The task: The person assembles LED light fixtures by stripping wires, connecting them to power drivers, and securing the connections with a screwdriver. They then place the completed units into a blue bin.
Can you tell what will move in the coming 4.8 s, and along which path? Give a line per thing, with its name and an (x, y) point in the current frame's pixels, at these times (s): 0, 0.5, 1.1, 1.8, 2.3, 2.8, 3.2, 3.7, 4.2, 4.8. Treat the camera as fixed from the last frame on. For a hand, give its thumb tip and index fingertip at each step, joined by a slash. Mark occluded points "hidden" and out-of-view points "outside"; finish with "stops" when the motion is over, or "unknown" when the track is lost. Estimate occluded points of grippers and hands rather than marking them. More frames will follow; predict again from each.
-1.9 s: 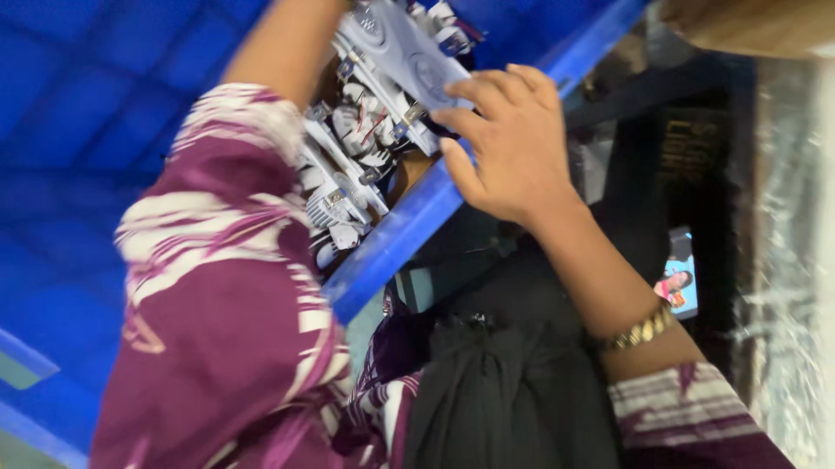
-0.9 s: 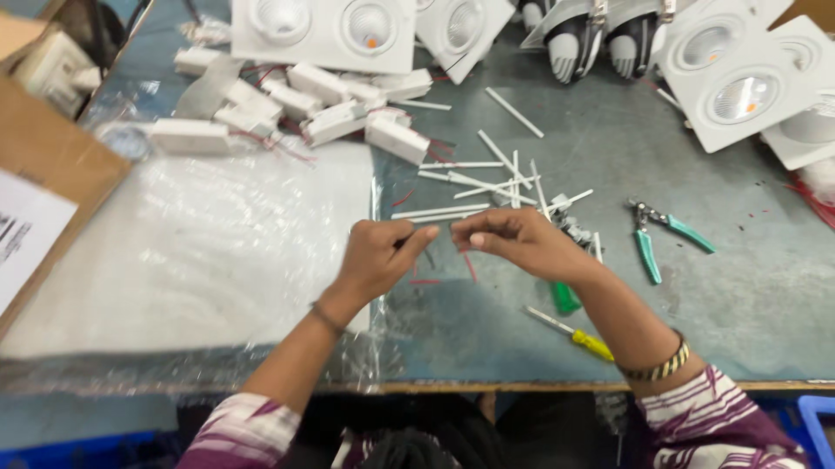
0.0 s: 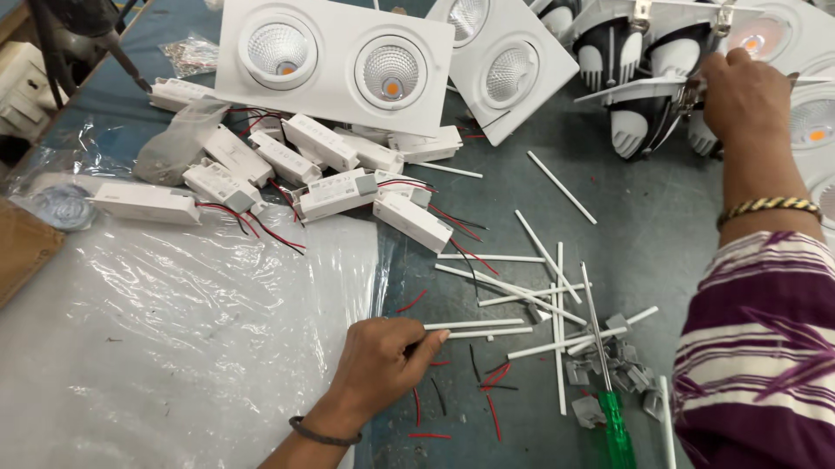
white twin-spot LED fixture: (665, 107) (732, 190) (471, 369) (275, 378) (261, 378) (276, 384) (263, 419) (251, 460) (253, 422) (261, 439)
teal-handled wire stripper: (740, 380) (740, 380) (740, 380) (740, 380) (740, 380) (740, 380) (740, 380) (740, 380) (740, 380) (794, 390)
left hand: (442, 332)/(413, 350) (446, 310)/(425, 317) (313, 426)/(336, 396) (148, 460)/(183, 460) (135, 430)/(167, 430) outside outside outside (434, 464)/(424, 457) (464, 462)/(461, 463)
right hand: (699, 72)/(701, 59) (816, 152)/(811, 153) (444, 338)/(363, 321) (404, 308)/(391, 269) (379, 365)/(378, 357) (439, 453)/(431, 437) outside outside/(639, 433) (687, 403)/(741, 363) (742, 381)/(796, 325)

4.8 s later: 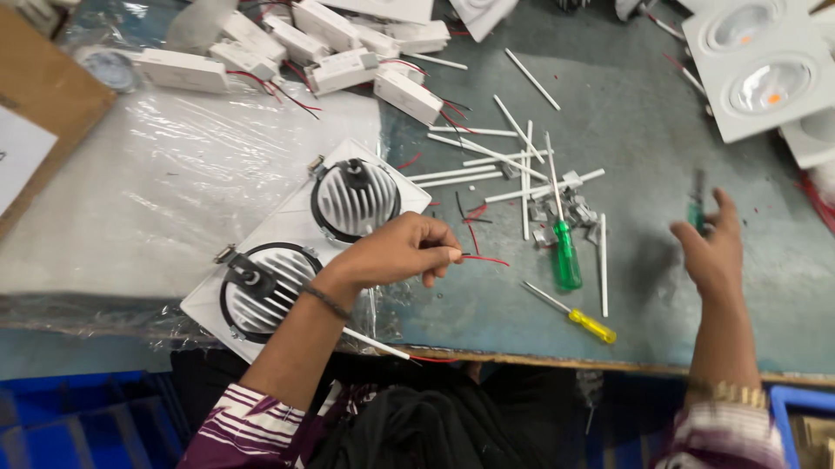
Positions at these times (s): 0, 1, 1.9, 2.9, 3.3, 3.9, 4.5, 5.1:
teal-handled wire stripper: (701, 212) (509, 259) (493, 299) (491, 301) (490, 296) (556, 327) (540, 327) (476, 334)
left hand: (461, 255)/(458, 264) (470, 252)/(474, 247) (474, 261)/(474, 260) (472, 264)/(473, 263) (473, 267)/(474, 263) (396, 359)/(398, 348) (421, 292)/(420, 269) (425, 288)/(428, 281)
right hand: (667, 216)/(710, 175) (520, 319)/(498, 246) (506, 350)/(485, 281) (506, 353)/(481, 286) (505, 347)/(486, 279) (561, 378)/(545, 284) (532, 388)/(517, 294) (494, 389)/(456, 304)

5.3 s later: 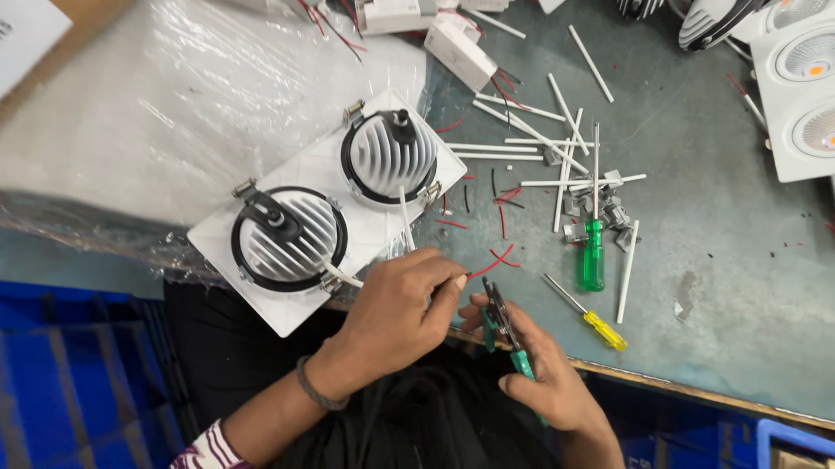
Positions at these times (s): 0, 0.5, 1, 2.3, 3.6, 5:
teal-handled wire stripper: (505, 331) (495, 337) (495, 339) (542, 312) (473, 333) (464, 340)
left hand: (459, 281)/(459, 280) (465, 297)/(462, 299) (465, 300)/(461, 305) (460, 295)/(460, 285) (429, 290)/(429, 287) (436, 289)/(431, 288)
right hand: (509, 389)/(477, 298) (500, 394)/(472, 307) (501, 398)/(470, 311) (530, 370)/(513, 277) (479, 392)/(443, 304) (461, 383)/(450, 329)

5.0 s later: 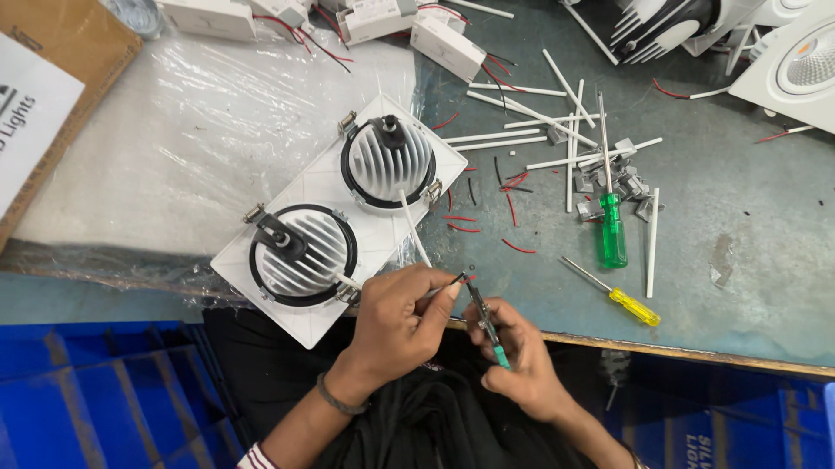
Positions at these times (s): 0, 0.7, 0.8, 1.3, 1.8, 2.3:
teal-handled wire stripper: (491, 331) (511, 317) (507, 317) (500, 322) (537, 321) (517, 323)
left hand: (452, 286)/(448, 284) (453, 276)/(450, 272) (456, 274)/(453, 272) (459, 276)/(457, 272) (440, 264)/(444, 263) (453, 280)/(452, 275)
right hand: (493, 374)/(475, 321) (521, 363)/(483, 291) (516, 369)/(477, 294) (507, 368)/(472, 313) (560, 312)/(547, 278) (535, 362)/(497, 293)

